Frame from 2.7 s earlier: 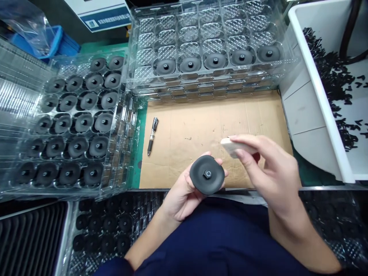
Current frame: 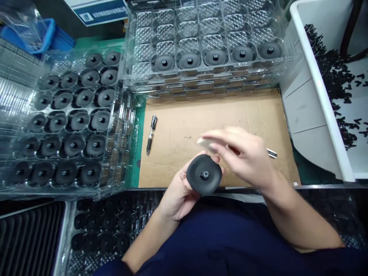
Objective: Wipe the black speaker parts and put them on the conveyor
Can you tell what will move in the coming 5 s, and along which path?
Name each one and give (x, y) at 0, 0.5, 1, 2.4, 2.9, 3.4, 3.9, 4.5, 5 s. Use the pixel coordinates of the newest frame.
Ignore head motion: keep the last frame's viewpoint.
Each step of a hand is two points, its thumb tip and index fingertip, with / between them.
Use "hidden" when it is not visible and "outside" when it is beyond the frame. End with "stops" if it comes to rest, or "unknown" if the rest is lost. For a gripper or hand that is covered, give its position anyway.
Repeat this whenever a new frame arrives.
black round speaker part: (204, 175) (201, 174) (193, 156) (198, 169) (196, 172) (192, 176) (203, 182) (205, 193) (213, 183)
white wedge sponge: (205, 143) (226, 150) hidden (236, 151) (203, 150) (207, 153) (210, 155) stops
left hand: (202, 177)/(205, 160) (186, 180)/(205, 154) (195, 173)/(195, 149) (187, 183)/(200, 152) (182, 179)/(199, 158) (167, 177)/(198, 160) (214, 200)/(187, 157) (214, 208)/(196, 151) (219, 202)/(201, 150)
right hand: (214, 152)/(201, 146) (225, 156)/(219, 146) (197, 179)/(180, 167) (235, 158)/(230, 144) (208, 154)/(198, 152) (210, 163)/(204, 160) (219, 158)/(212, 151) (216, 200)/(220, 190) (236, 191)/(238, 186)

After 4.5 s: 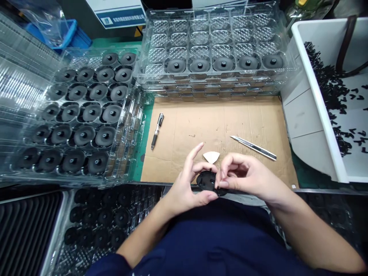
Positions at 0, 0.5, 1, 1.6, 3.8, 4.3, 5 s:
black round speaker part: (209, 182) (217, 175) (245, 188) (344, 257) hidden hidden hidden
white wedge sponge: (212, 157) (212, 157) (212, 157) (212, 157) (212, 157) (209, 157) (190, 152)
black round speaker part: hidden hidden hidden hidden hidden (187, 163) (182, 150)
left hand: (217, 196)/(201, 145) (221, 194)/(206, 144) (242, 188)/(242, 170) (285, 228)/(289, 203) (207, 178)/(208, 153) (177, 165)/(187, 152) (183, 152)/(178, 143)
right hand: (220, 187)/(223, 180) (238, 182)/(239, 180) (252, 180)/(246, 180) (333, 253)/(332, 252) unknown

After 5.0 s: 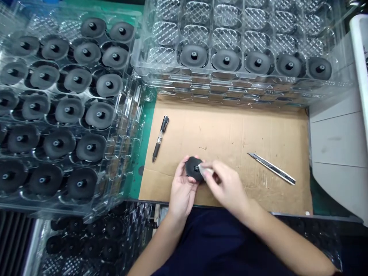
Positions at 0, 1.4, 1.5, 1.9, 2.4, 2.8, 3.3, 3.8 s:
white wedge sponge: (202, 168) (191, 165) (192, 168) (194, 164) (220, 183) (223, 182) (229, 180) hidden
black round speaker part: (195, 169) (191, 163) (192, 166) (192, 166) (196, 169) (206, 174) (226, 192) (227, 208)
left hand: (197, 173)/(189, 157) (191, 171)/(186, 155) (192, 171)/(187, 154) (193, 172)/(187, 155) (194, 175)/(188, 154) (211, 182)/(205, 159) (228, 203)/(217, 167) (222, 205)/(226, 174)
right hand: (211, 167)/(205, 164) (196, 170)/(187, 168) (201, 170)/(192, 165) (206, 165)/(198, 161) (221, 178)/(214, 176) (218, 189)/(207, 176) (244, 202)/(230, 191) (236, 195)/(219, 188)

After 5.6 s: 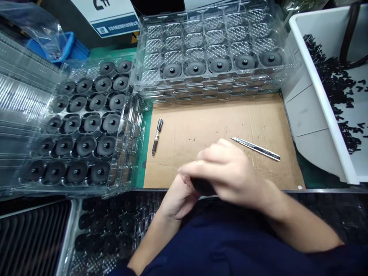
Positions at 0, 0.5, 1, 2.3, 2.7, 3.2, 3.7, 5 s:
white wedge sponge: hidden (224, 158) hidden hidden hidden (220, 192) hidden hidden
black round speaker part: (202, 185) (207, 178) (205, 199) (191, 174) (199, 177) (199, 183) (198, 179) hidden
left hand: (201, 177)/(204, 161) (196, 179)/(210, 158) (201, 174)/(203, 164) (200, 172)/(200, 155) (193, 172)/(200, 155) (179, 188)/(202, 163) (191, 188)/(198, 161) unknown
right hand: (204, 168)/(187, 169) (227, 161)/(219, 156) (207, 177)/(188, 178) (200, 173)/(188, 163) (209, 173)/(195, 170) (219, 184)/(212, 186) (211, 183)/(192, 174) (192, 187)/(178, 177)

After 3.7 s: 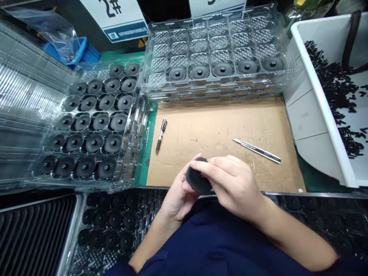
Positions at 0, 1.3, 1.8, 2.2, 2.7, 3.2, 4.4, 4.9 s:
white wedge sponge: hidden hidden (218, 161) (209, 169) (215, 172) (211, 165) hidden hidden
black round speaker part: (199, 176) hidden (191, 176) (182, 170) (183, 179) (183, 173) hidden hidden
right hand: (211, 180)/(194, 170) (193, 182)/(181, 172) (218, 164)/(213, 156) (211, 175)/(202, 169) (209, 175)/(202, 169) (208, 169)/(202, 163) unknown

